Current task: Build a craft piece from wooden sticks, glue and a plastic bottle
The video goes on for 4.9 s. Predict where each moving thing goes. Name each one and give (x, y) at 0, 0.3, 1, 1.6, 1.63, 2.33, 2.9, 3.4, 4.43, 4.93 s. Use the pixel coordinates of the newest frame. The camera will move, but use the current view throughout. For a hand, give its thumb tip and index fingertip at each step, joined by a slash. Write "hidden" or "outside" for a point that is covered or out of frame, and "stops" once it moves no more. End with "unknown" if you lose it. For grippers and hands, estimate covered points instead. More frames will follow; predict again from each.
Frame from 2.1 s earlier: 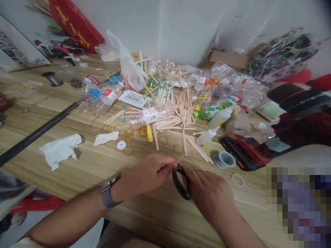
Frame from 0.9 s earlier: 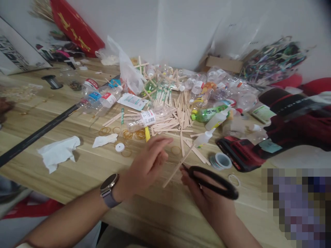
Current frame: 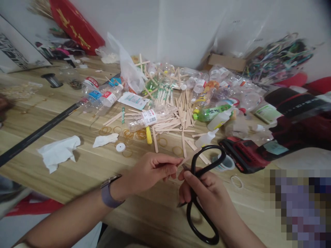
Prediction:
black scissors: (194, 192) (203, 197) (189, 182) (202, 197) (202, 197) (192, 192) (187, 191) (176, 186) stops
flat wooden craft stick: (180, 164) (186, 162) (178, 162) (183, 165) (183, 165) (171, 154) (174, 154) (180, 163) (195, 161) (193, 161)
left hand: (178, 169)/(186, 164) (179, 168)/(188, 163) (178, 166)/(183, 172) (178, 168)/(184, 166) (178, 168)/(184, 166) (169, 155)/(167, 163) (170, 153)/(169, 164) (178, 164)/(179, 176) (192, 103)/(189, 99) (193, 101)/(190, 97)
right hand: (182, 171)/(180, 193) (186, 169)/(184, 184) (186, 172)/(178, 172) (186, 169)/(183, 184) (185, 168)/(184, 184) (180, 170)/(175, 182) (170, 176)/(170, 188) (181, 169)/(173, 167) (196, 157)/(183, 167) (192, 156)/(180, 170)

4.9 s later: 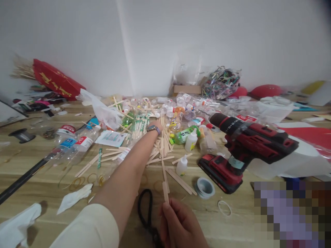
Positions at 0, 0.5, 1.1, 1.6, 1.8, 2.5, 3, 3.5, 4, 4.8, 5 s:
flat wooden craft stick: (167, 201) (167, 207) (168, 202) (157, 212) (156, 211) (161, 214) (149, 229) outside outside outside outside
left hand: (166, 128)/(163, 124) (165, 124)/(162, 122) (137, 213)/(125, 223) (139, 237)/outside (141, 237)/outside (147, 242)/outside outside outside outside outside outside
right hand: (162, 197)/(157, 217) (161, 201)/(156, 216) (164, 205)/(156, 195) (148, 217)/(144, 220) (148, 217)/(147, 224) (156, 219)/(150, 233) (146, 225)/(141, 238) outside outside outside outside

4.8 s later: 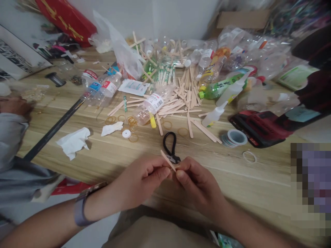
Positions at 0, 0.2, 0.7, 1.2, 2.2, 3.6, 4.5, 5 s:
flat wooden craft stick: (174, 168) (174, 169) (173, 168) (171, 161) (172, 144) (177, 142) (175, 151) (181, 152)
thin bamboo skewer: hidden hidden hidden (157, 172) (141, 182) (144, 163) (118, 151) (127, 155)
left hand: (172, 169)/(170, 184) (175, 166)/(170, 181) (176, 164)/(170, 179) (173, 162)/(170, 173) (175, 151)/(180, 160) (178, 143)/(174, 154) (173, 143)/(163, 158) (176, 146)/(170, 158)
right hand: (177, 172)/(177, 183) (178, 172)/(175, 182) (175, 170)/(174, 180) (175, 160)/(176, 174) (183, 156)/(180, 158) (195, 137)/(193, 137) (199, 138)/(194, 139) (198, 134)/(194, 141)

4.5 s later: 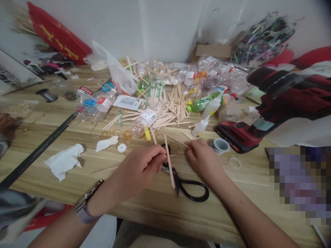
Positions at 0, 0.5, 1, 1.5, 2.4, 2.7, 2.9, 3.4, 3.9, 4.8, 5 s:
black scissors: (178, 179) (178, 179) (178, 179) (178, 179) (178, 179) (178, 179) (178, 179) (178, 179) (172, 174) (195, 161) (198, 162)
flat wooden craft stick: (170, 162) (174, 163) (178, 168) (178, 169) (169, 166) (152, 154) (156, 145) (151, 148) stops
thin bamboo skewer: (122, 166) (127, 169) (126, 168) (123, 173) (115, 169) (97, 154) (112, 157) (121, 153) stops
flat wooden craft stick: (181, 143) (183, 140) (184, 154) (188, 159) (179, 161) (179, 154) (179, 153) (168, 164) (152, 155) (181, 172) (179, 167)
left hand: (168, 155)/(160, 170) (170, 158)/(166, 170) (170, 161)/(170, 167) (169, 166)/(172, 173) (158, 165)/(164, 167) (142, 155)/(147, 156) (146, 146)/(150, 147) (168, 165)/(173, 169) (149, 159)/(152, 163) (171, 170)/(175, 172) (171, 176)/(170, 178)
right hand: (190, 148)/(186, 149) (188, 145)/(186, 151) (175, 164)/(175, 162) (176, 167)/(175, 166) (170, 170)/(172, 164) (175, 159)/(175, 162) (174, 160)/(174, 165) (166, 179)/(164, 180) (172, 176)/(175, 177) (187, 164)/(191, 165) (189, 162)/(199, 164)

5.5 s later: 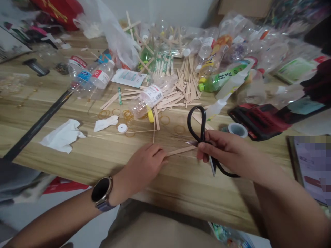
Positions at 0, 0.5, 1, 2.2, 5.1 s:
black scissors: (205, 145) (194, 146) (191, 146) hidden (194, 158)
left hand: (166, 159)/(166, 158) (165, 157)/(169, 159) (165, 158)/(168, 160) (175, 176)/(176, 167) (144, 124)/(146, 130)
right hand: (194, 143)/(203, 156) (192, 148)/(196, 149) (190, 147)/(195, 148) unknown

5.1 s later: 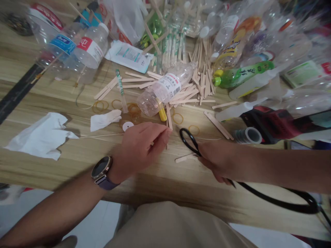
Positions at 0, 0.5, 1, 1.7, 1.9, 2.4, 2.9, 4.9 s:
black scissors: (212, 164) (212, 163) (215, 163) (197, 151) (213, 148) (219, 171) (208, 168) (251, 177)
flat wooden craft stick: (190, 156) (190, 156) (190, 156) (183, 141) (180, 136) (185, 140) (188, 143) (200, 149)
left hand: (169, 132)/(168, 137) (170, 133)/(169, 139) (168, 130)/(168, 135) (179, 153)/(180, 160) (183, 158)/(177, 160) (188, 161)/(180, 164) (194, 167)/(187, 170) (188, 182)/(196, 181)
right hand: (206, 161)/(206, 171) (205, 160)/(205, 168) (206, 159)/(208, 163) (214, 148)/(203, 150) (203, 153)/(201, 163) (205, 160)/(208, 182) (213, 163)/(206, 168) (240, 179)/(226, 190)

